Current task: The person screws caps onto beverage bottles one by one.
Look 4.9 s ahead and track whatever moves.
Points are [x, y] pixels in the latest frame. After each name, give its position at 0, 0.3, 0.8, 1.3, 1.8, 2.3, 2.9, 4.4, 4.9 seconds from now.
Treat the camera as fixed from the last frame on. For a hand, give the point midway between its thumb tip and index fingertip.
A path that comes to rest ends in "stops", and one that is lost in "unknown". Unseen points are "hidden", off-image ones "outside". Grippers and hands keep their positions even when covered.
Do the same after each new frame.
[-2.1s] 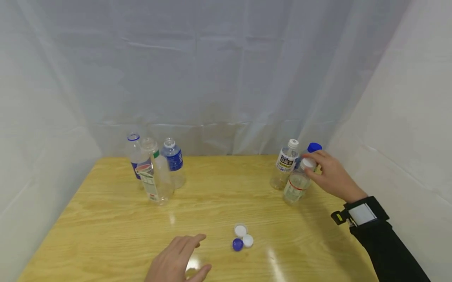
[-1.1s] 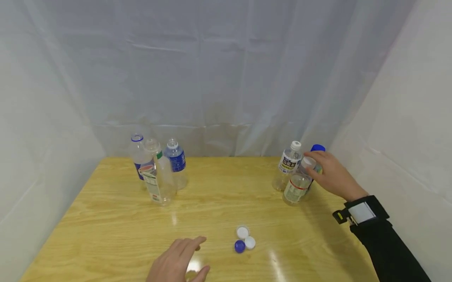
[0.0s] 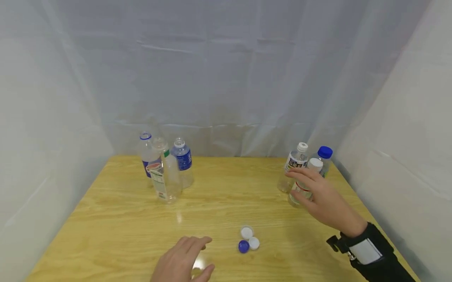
left hand: [208, 250] [208, 250] [208, 251] [206, 251] [204, 246] [191, 229] [148, 179] [137, 148] [144, 153]
right hand: [281, 182] [271, 194] [259, 214] [249, 232] [245, 238] [247, 239] [246, 242] stops

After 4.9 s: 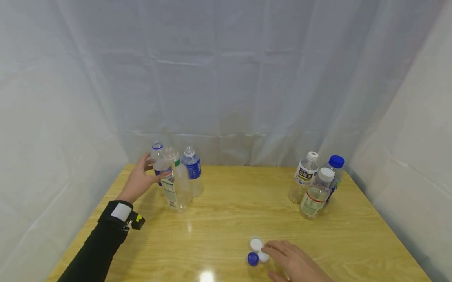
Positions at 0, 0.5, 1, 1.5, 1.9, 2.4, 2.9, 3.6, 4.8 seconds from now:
clear Pepsi bottle with blue label: [161, 171] [161, 171] [156, 173] [143, 176] [137, 176] [142, 181] [156, 195] [176, 217] [197, 242]
left hand: [155, 161] [158, 163] [154, 165] [138, 169] [134, 169] [141, 175] [156, 187] [177, 208] [198, 235]
right hand: [256, 256] [257, 256] [258, 256] [257, 256] [256, 257] [256, 257] [256, 257] [260, 255] [246, 253]

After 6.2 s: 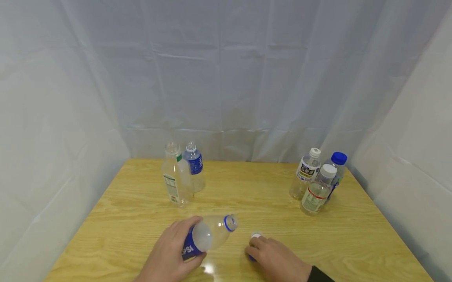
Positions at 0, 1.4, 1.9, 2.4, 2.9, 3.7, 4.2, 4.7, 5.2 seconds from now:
clear Pepsi bottle with blue label: [198, 239] [210, 249] [212, 252] [212, 253] [213, 255] [218, 254] stops
blue bottle cap: [252, 255] [263, 234] [263, 236] [256, 238] [255, 244] [261, 243] [258, 246] [257, 246] [261, 248]
left hand: [199, 234] [211, 244] [214, 245] [215, 247] [215, 247] [220, 248] stops
right hand: [239, 260] [251, 232] [253, 235] [247, 235] [245, 243] [248, 242] [247, 245] [248, 251] [250, 244]

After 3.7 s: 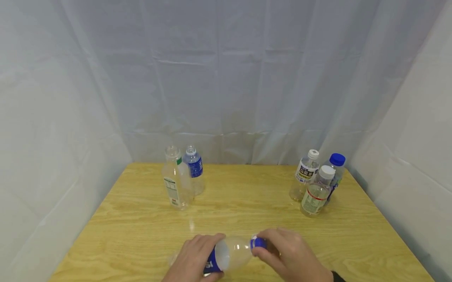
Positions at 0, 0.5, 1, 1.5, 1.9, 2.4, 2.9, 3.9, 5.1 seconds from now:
blue bottle cap: [260, 244] [256, 246] [256, 246] [259, 248] [258, 251] [261, 253] stops
right hand: [247, 243] [245, 246] [247, 251] [249, 245] [246, 250] [249, 253] [246, 248] [251, 250] [251, 253]

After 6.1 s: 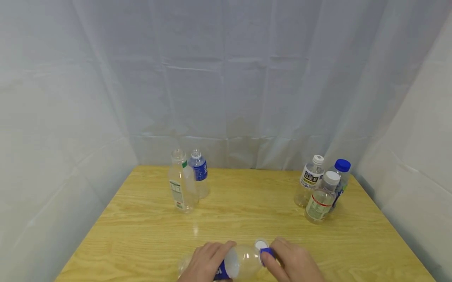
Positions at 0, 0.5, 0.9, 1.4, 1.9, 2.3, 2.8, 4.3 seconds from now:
clear Pepsi bottle with blue label: [226, 264] [223, 265] [223, 265] [224, 261] [235, 256] [268, 239] [314, 220] [342, 200]
blue bottle cap: [268, 255] [265, 261] [263, 257] [264, 252] [274, 239] [306, 218] [340, 195] [361, 174]
left hand: [230, 255] [230, 261] [229, 257] [227, 254] [230, 249] [227, 254] [221, 255] [216, 257]
right hand: [257, 253] [252, 258] [251, 254] [253, 248] [262, 236] [292, 215] [326, 192] [346, 171]

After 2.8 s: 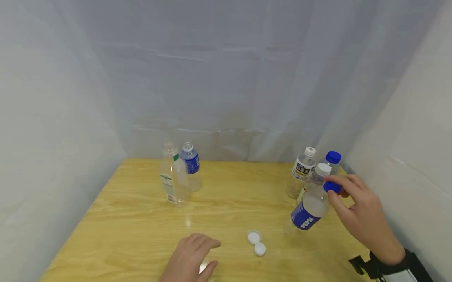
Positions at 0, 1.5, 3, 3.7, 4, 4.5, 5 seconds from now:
clear Pepsi bottle with blue label: [309, 213] [335, 192] [338, 191] stops
blue bottle cap: [333, 187] [352, 167] hidden [353, 165] stops
right hand: [318, 184] [337, 164] [329, 171] [296, 193] [281, 204] [263, 219] [253, 231]

